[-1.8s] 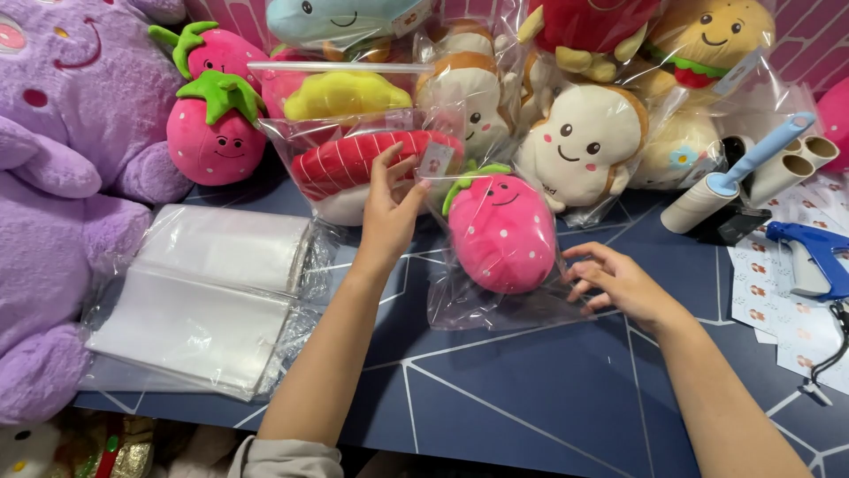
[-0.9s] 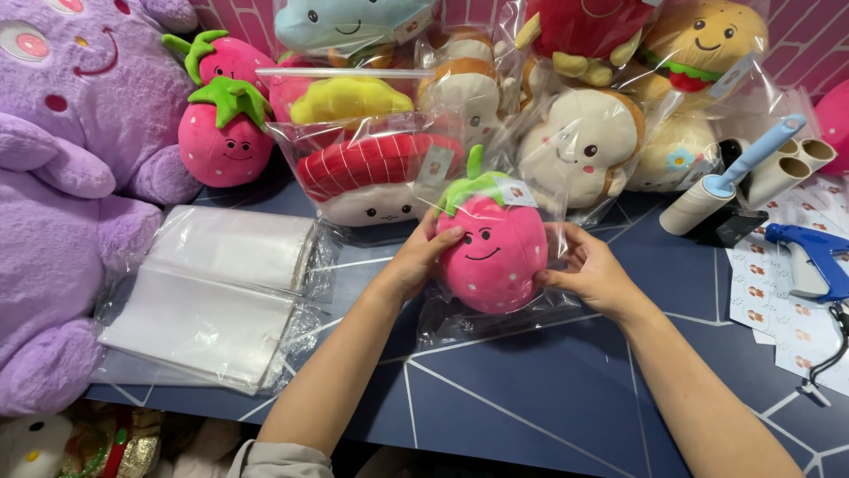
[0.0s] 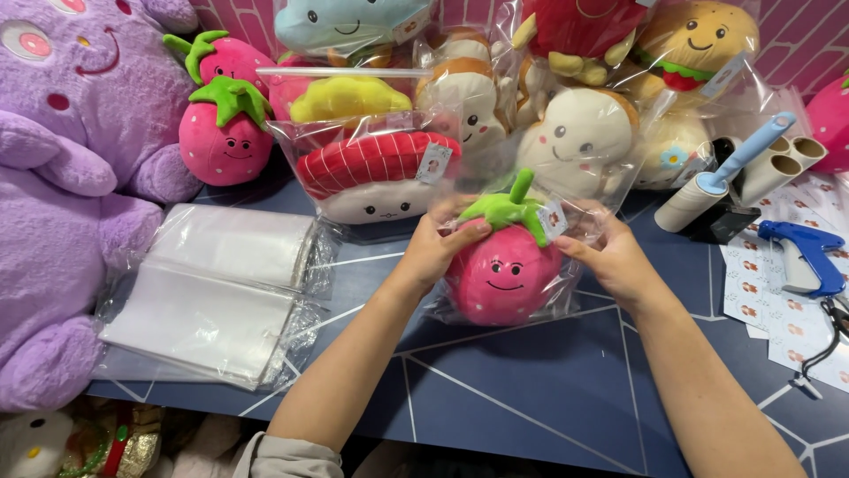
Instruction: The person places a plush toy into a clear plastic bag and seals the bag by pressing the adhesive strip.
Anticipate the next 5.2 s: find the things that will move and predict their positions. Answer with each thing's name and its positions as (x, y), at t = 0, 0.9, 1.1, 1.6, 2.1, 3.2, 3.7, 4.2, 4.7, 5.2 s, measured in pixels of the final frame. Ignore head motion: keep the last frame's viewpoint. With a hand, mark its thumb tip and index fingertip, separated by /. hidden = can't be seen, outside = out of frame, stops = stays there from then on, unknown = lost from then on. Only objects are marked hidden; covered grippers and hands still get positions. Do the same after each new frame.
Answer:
pink strawberry plush in clear plastic bag: (505, 262) (502, 247) (498, 244) (499, 243) (491, 236) (493, 238) (515, 268) (513, 271) (511, 274) (515, 291)
left hand: (496, 233)/(490, 208) (420, 166)/(450, 164) (420, 164)/(443, 160) (407, 154)/(421, 157) (408, 124)/(418, 131) (469, 304)/(470, 306) (459, 294)/(458, 291) (426, 300)/(419, 317) (426, 303)/(416, 317) (414, 256)/(419, 261)
right hand: (553, 241)/(560, 203) (623, 193)/(632, 200) (617, 195)/(627, 187) (646, 167)/(643, 170) (646, 138)/(633, 145) (659, 204)/(641, 218) (629, 207)/(614, 210) (620, 285)/(617, 292) (634, 260)/(629, 285) (652, 229)/(632, 255)

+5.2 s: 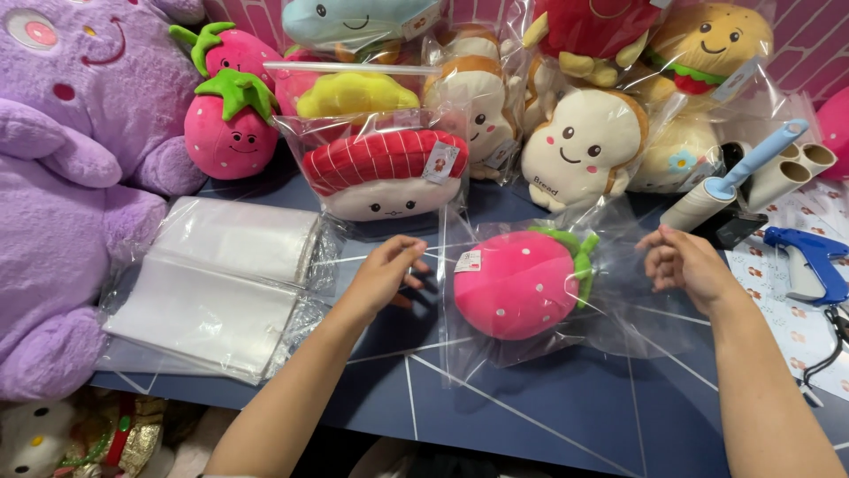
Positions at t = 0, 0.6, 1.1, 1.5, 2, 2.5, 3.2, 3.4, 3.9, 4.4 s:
pink strawberry plush in clear plastic bag: (523, 283) (523, 264) (517, 258) (509, 254) (499, 233) (501, 232) (533, 255) (531, 251) (530, 252) (517, 257)
left hand: (422, 244)/(427, 250) (424, 213)/(418, 224) (566, 360)/(565, 344) (600, 331)/(578, 300) (539, 267)/(527, 261) (445, 177)/(440, 180) (443, 143)/(449, 151) (430, 141)/(434, 151) (419, 139)/(424, 152) (416, 142)/(424, 156)
right hand: (661, 224)/(640, 250) (645, 211)/(638, 226) (655, 212)/(652, 220) (650, 210)/(641, 214) (685, 204)/(654, 209) (639, 171)/(638, 176) (686, 179)/(682, 172) (694, 177)/(692, 176) (681, 171)/(680, 177) (674, 197)/(653, 169)

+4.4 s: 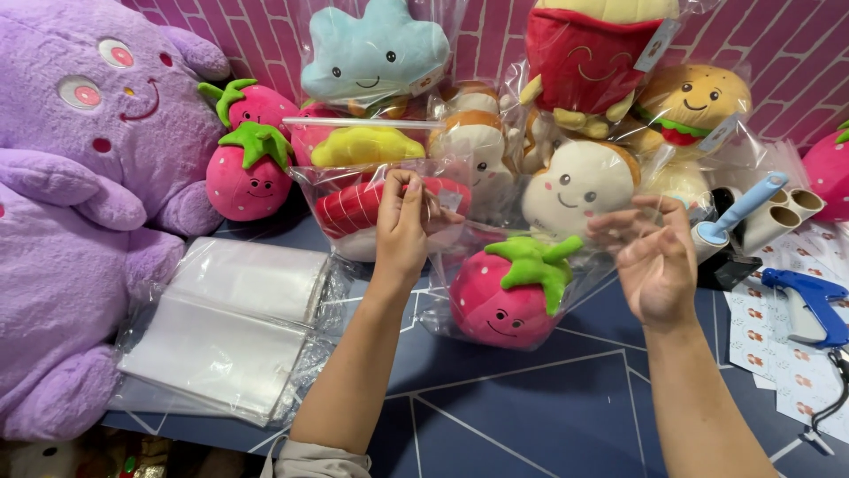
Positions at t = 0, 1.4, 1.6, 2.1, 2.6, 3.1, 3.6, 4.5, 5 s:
pink strawberry plush in clear plastic bag: (511, 288) (489, 284) (497, 285) (513, 279) (502, 277) (503, 278) (501, 273) (499, 249) (518, 258)
left hand: (416, 181)/(424, 193) (408, 189)/(419, 191) (411, 190)/(422, 191) (413, 193)/(427, 196) (405, 191)/(421, 194) (404, 188)/(421, 192) (420, 177)/(435, 178) (418, 177)/(433, 181) (407, 215)/(401, 163)
right hand: (659, 232)/(639, 205) (541, 246)/(538, 242) (561, 245)/(567, 244) (615, 254)/(601, 238) (580, 256)/(567, 248) (599, 270)/(585, 272) (645, 188)/(633, 193) (664, 186)/(646, 200) (667, 182)/(654, 185)

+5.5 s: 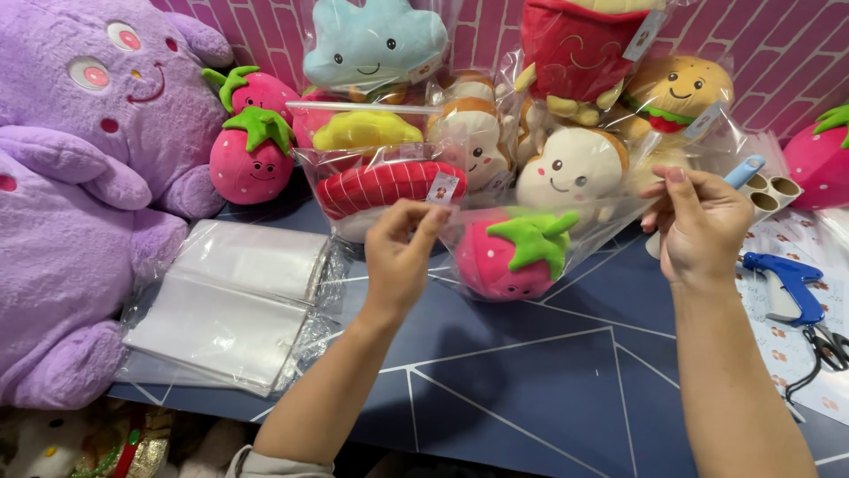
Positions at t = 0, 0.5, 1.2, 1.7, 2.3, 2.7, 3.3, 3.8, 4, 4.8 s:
left hand: (442, 211)/(447, 216) (433, 144)/(441, 150) (434, 152)/(453, 149) (431, 144)/(423, 135) (429, 139)/(424, 141) (432, 173)/(441, 151) (436, 176)/(457, 165) (443, 174)/(447, 173) (445, 177)/(444, 174) (451, 172)/(449, 170)
right hand: (670, 166)/(658, 170) (662, 150)/(654, 152) (659, 157)/(657, 151) (660, 181)/(651, 172) (623, 221)/(630, 187) (624, 207)/(629, 185) (635, 216)/(643, 188) (640, 203)/(645, 202) (644, 205)/(642, 200) (659, 201)/(663, 186)

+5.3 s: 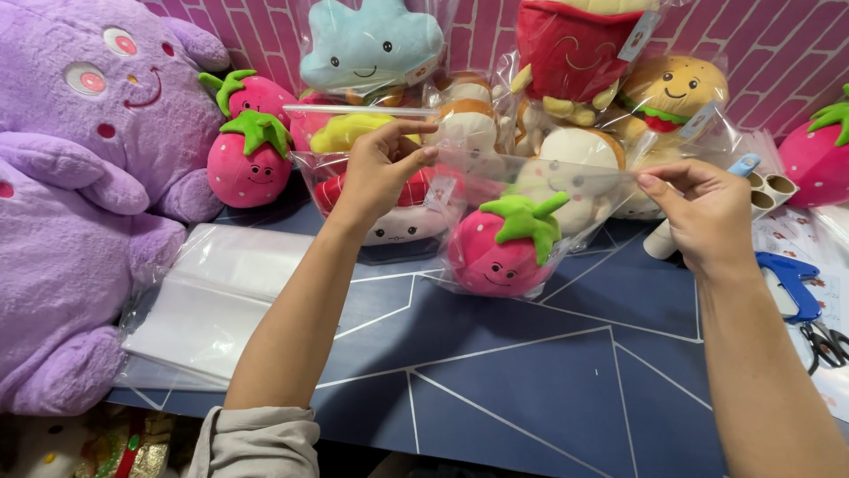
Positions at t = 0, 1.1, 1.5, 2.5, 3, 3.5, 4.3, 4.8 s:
pink strawberry plush in clear plastic bag: (504, 243) (506, 308) (503, 290) (494, 280) stops
left hand: (439, 151)/(438, 129) (419, 360)/(412, 346) (419, 325)/(417, 322) (409, 348)/(431, 346) (426, 352)/(431, 348) (424, 351)/(425, 350) (426, 357)/(434, 345) (427, 330)/(436, 325)
right hand: (640, 174)/(644, 171) (627, 379)/(616, 378) (595, 347)/(584, 347) (566, 380)/(563, 357) (572, 369)/(562, 357) (578, 366)/(569, 356) (574, 358)/(555, 343) (576, 345)/(564, 331)

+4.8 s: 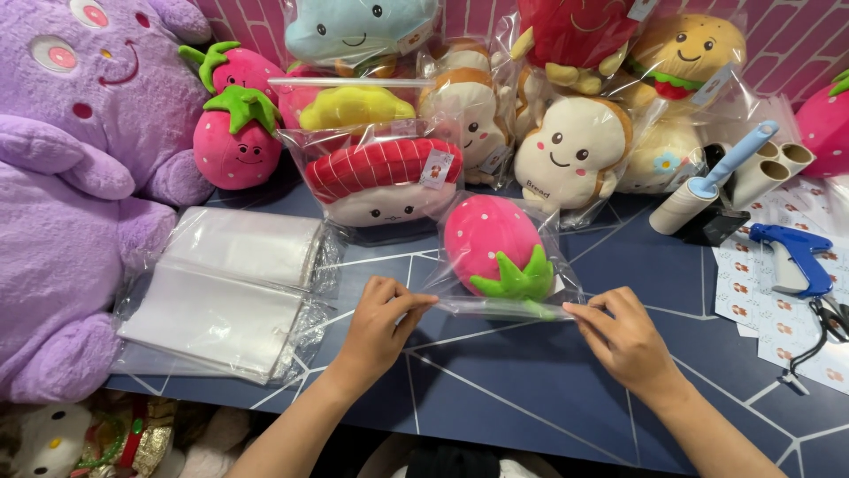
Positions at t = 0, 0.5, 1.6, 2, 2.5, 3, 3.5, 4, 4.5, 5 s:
left hand: (426, 305)/(435, 300) (424, 311)/(429, 301) (425, 303)/(425, 297) (423, 305)/(431, 305) (467, 309)/(471, 311) (468, 291)/(464, 303) (468, 297)/(465, 298) (459, 317)/(459, 300) (449, 309)/(454, 308) (433, 308)/(434, 315)
right hand: (579, 317)/(567, 304) (576, 318)/(571, 310) (581, 300)/(584, 320) (578, 299)/(579, 318) (584, 295)/(579, 313) (584, 308)/(582, 282) (541, 313)/(538, 307) (548, 304)/(547, 303) (547, 322)/(548, 305) (565, 313)/(577, 326)

